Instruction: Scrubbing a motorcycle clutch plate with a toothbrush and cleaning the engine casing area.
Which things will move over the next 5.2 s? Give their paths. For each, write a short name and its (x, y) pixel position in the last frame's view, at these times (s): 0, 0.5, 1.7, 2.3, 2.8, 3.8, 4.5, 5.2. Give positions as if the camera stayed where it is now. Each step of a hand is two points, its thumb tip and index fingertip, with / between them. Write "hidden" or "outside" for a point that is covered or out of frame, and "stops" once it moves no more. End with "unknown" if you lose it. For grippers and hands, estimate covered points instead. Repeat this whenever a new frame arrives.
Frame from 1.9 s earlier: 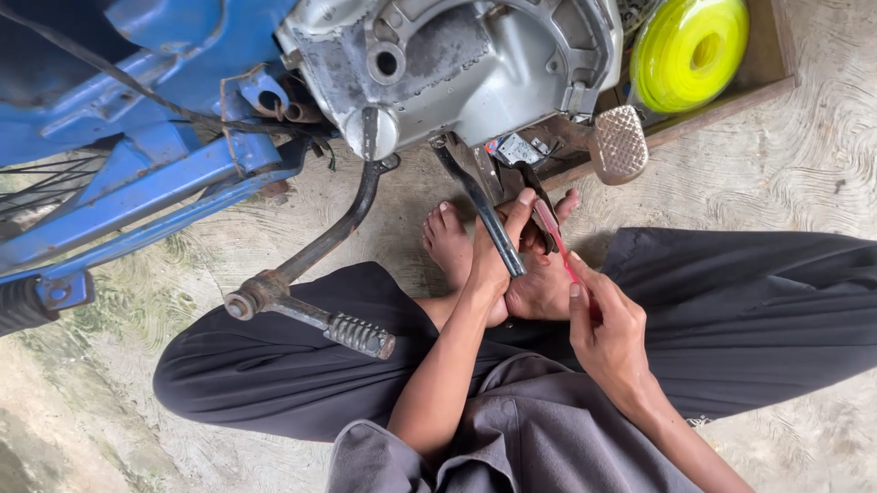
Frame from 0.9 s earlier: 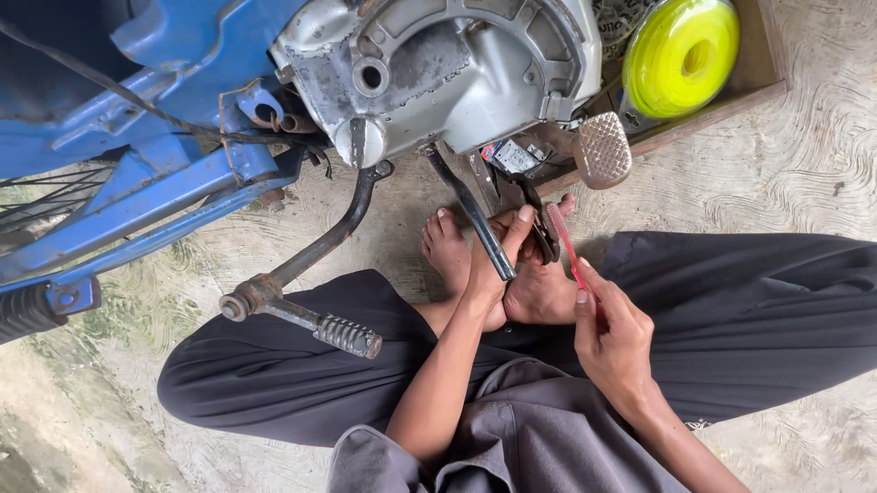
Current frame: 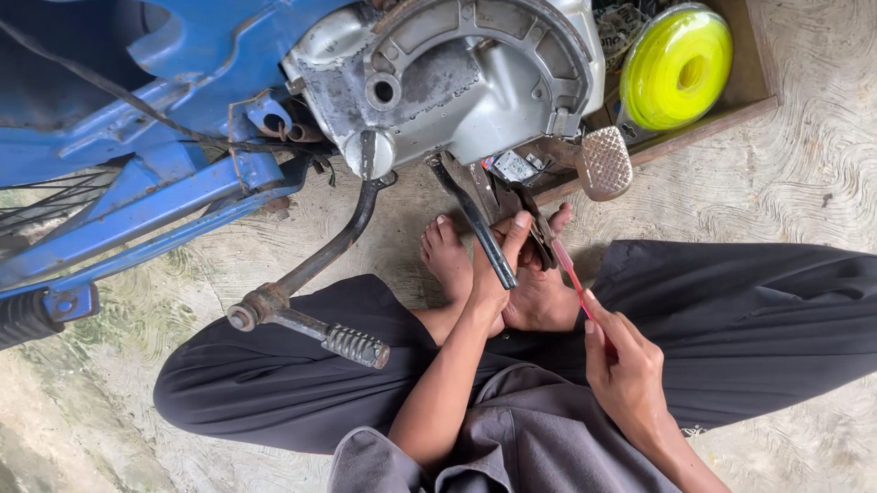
red toothbrush: (578, 292) (573, 289) (567, 262) (540, 261) (544, 248) (556, 258) (581, 248) (582, 270)
round brown clutch plate: (536, 229) (543, 228) (537, 231) (518, 234) (523, 229) (525, 227) (549, 231) (533, 217)
left hand: (525, 220)/(535, 242) (485, 230)/(474, 225) (545, 231)/(538, 255) (520, 208)/(542, 250) (545, 272)/(531, 237) (564, 242)/(573, 209) (576, 260)/(553, 218) (574, 250)/(554, 211)
right hand: (593, 327)/(585, 295) (588, 322)/(579, 292) (581, 301)/(572, 269) (557, 291)/(546, 270) (559, 276)/(545, 250) (576, 294)/(558, 258) (600, 291)/(586, 249) (596, 306)/(587, 268)

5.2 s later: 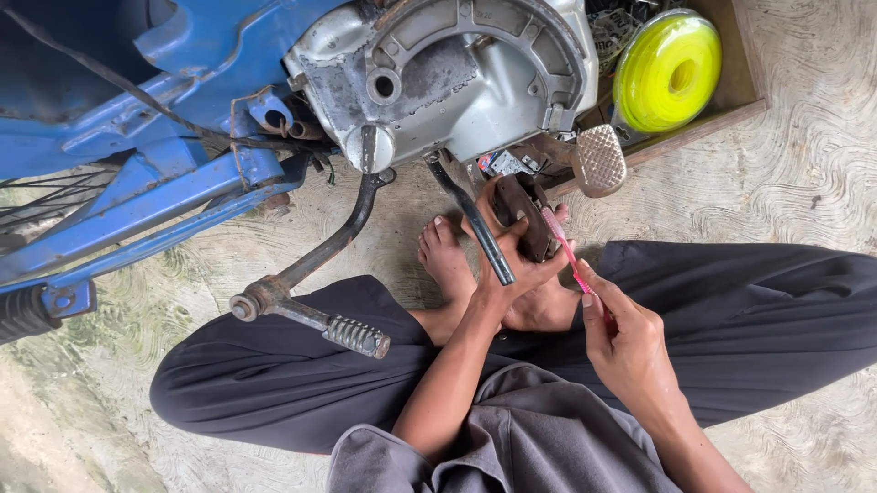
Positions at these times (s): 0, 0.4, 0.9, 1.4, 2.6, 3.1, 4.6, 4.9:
red toothbrush: (575, 268) (574, 246) (553, 272) (539, 244) (543, 254) (554, 260) (521, 216) (536, 211)
round brown clutch plate: (526, 216) (525, 207) (513, 209) (509, 211) (499, 197) (502, 198) (499, 203) (506, 196)
left hand: (567, 249)/(547, 210) (562, 235)/(532, 215) (569, 227)/(547, 229) (569, 228)/(533, 215) (533, 228)/(507, 221) (535, 238)/(507, 196) (530, 223)/(487, 196) (538, 224)/(505, 197)
right hand: (590, 304)/(581, 267) (589, 280)/(576, 248) (560, 298)/(554, 273) (550, 274)/(542, 254) (553, 280)/(543, 251) (562, 286)/(554, 262) (537, 252)/(525, 225) (547, 236)/(535, 203)

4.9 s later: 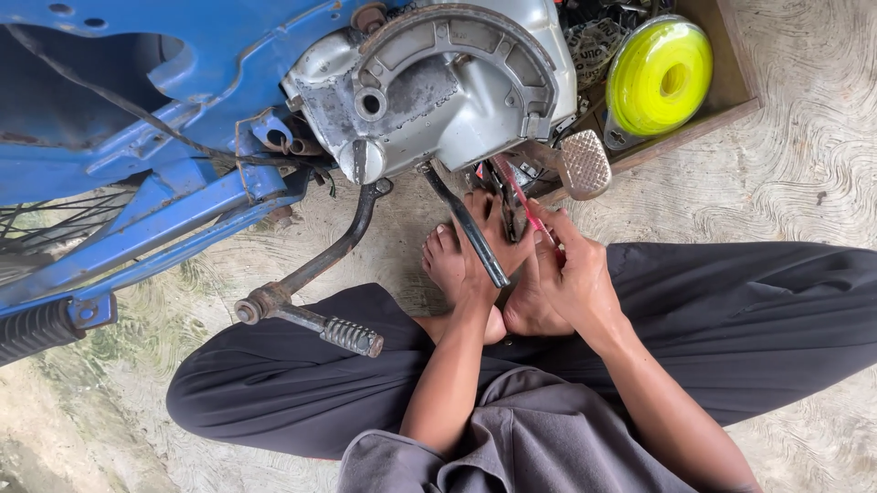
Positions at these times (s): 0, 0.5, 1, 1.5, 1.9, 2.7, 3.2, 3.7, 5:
red toothbrush: (530, 214) (546, 253) (542, 247) (540, 241) (543, 245) (544, 249) (541, 257) (536, 259) (527, 241)
left hand: (536, 227)/(503, 202) (559, 218)/(520, 211) (559, 215)/(521, 212) (562, 221)/(527, 211) (556, 209)/(526, 210) (556, 200)/(520, 202) (552, 221)/(516, 216) (549, 219)/(511, 210) (560, 206)/(515, 197)
right hand: (542, 238)/(529, 206) (555, 284)/(544, 258) (553, 280)/(542, 256) (553, 275)/(539, 255) (557, 282)/(545, 249) (555, 288)/(546, 252) (553, 290)/(537, 261) (545, 287)/(536, 257) (533, 274)/(527, 251)

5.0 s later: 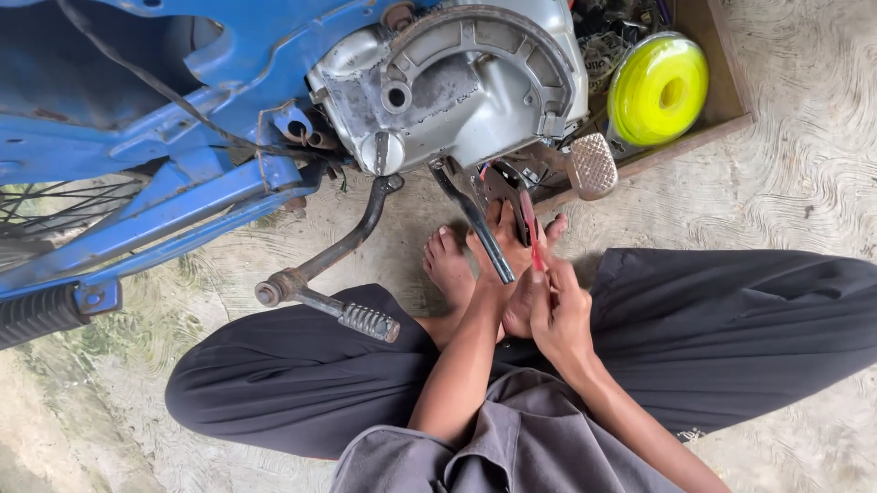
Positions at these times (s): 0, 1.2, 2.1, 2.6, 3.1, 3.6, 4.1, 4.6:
red toothbrush: (536, 246) (543, 267) (539, 263) (571, 302) (549, 267) (547, 274) (536, 243) (553, 224)
left hand: (568, 214)/(525, 204) (571, 219)/(525, 213) (568, 222)/(524, 217) (566, 219)/(520, 211) (570, 223)/(527, 217) (548, 220)/(518, 215) (544, 217)/(518, 227) (541, 231)/(514, 206)
right hand: (541, 278)/(535, 256) (546, 289)/(542, 269) (542, 287)/(537, 262) (576, 332)/(575, 301) (552, 291)/(546, 268) (554, 300)/(546, 275) (549, 268)/(538, 240) (563, 247)/(552, 216)

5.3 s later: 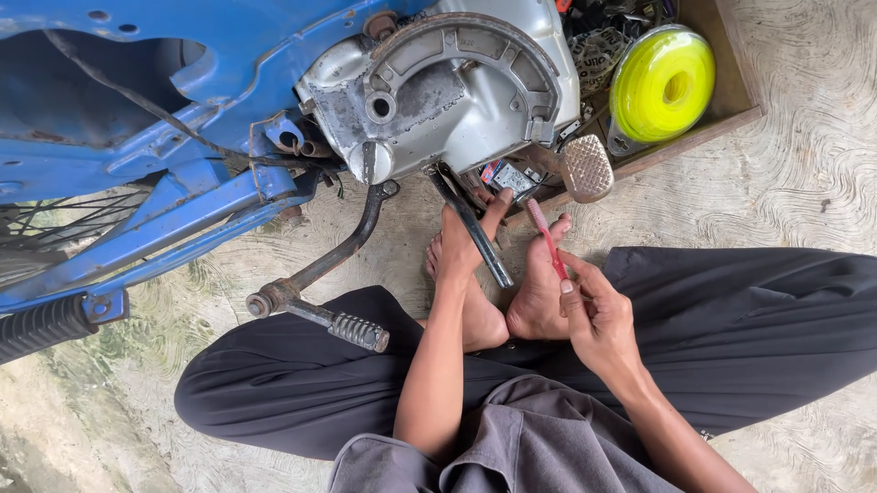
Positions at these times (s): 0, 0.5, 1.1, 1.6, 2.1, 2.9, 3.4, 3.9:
red toothbrush: (556, 255) (572, 281) (545, 250) (544, 255) (531, 263) (528, 254) (553, 250) (561, 266)
round brown clutch plate: (463, 200) (503, 218) (523, 232) (509, 219) (502, 213) (494, 202) (507, 183) (507, 195)
left hand: (512, 193)/(498, 220) (521, 208)/(521, 248) (499, 192)/(510, 226) (491, 176)/(500, 203) (471, 170)/(516, 217) (481, 184)/(514, 224) (529, 178)/(532, 219) (540, 196)/(531, 231)
right hand: (569, 283)/(558, 253) (581, 311)/(574, 278) (558, 281)/(548, 253) (554, 285)/(543, 259) (542, 286)/(533, 261) (540, 272)/(527, 247) (566, 276)/(558, 249) (572, 288)/(564, 260)

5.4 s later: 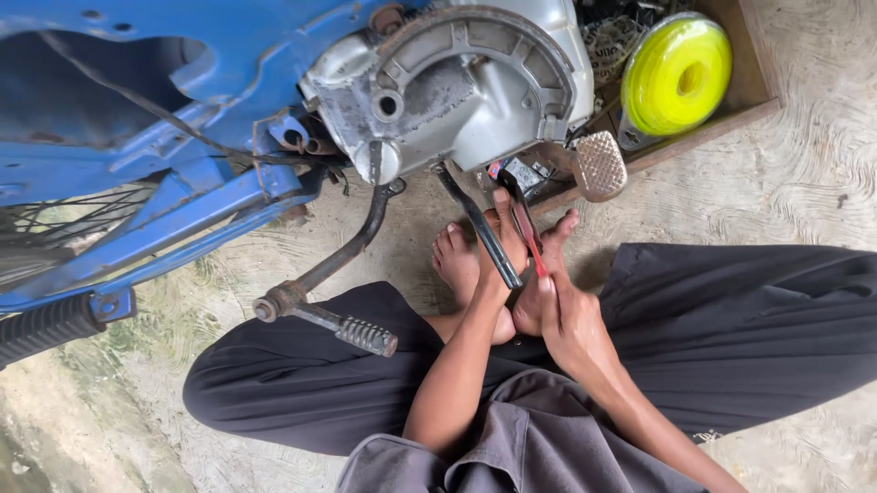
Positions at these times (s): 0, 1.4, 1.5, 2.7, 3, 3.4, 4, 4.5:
red toothbrush: (536, 255) (567, 291) (580, 291) (603, 287) (611, 293) (682, 328) (798, 491) (833, 436)
round brown clutch plate: (518, 210) (519, 240) (510, 241) (544, 295) (560, 302) (581, 341) outside outside
left hand: (472, 222)/(470, 224) (523, 190)/(520, 238) (539, 202)/(515, 244) (528, 307)/(533, 303) (550, 316)/(559, 293) (572, 378)/(582, 354) outside outside
right hand: (543, 286)/(534, 284) (581, 309)/(564, 326) (589, 310)/(575, 332) (614, 314)/(616, 318) (637, 318)/(643, 324) (727, 355)/(732, 366) outside outside

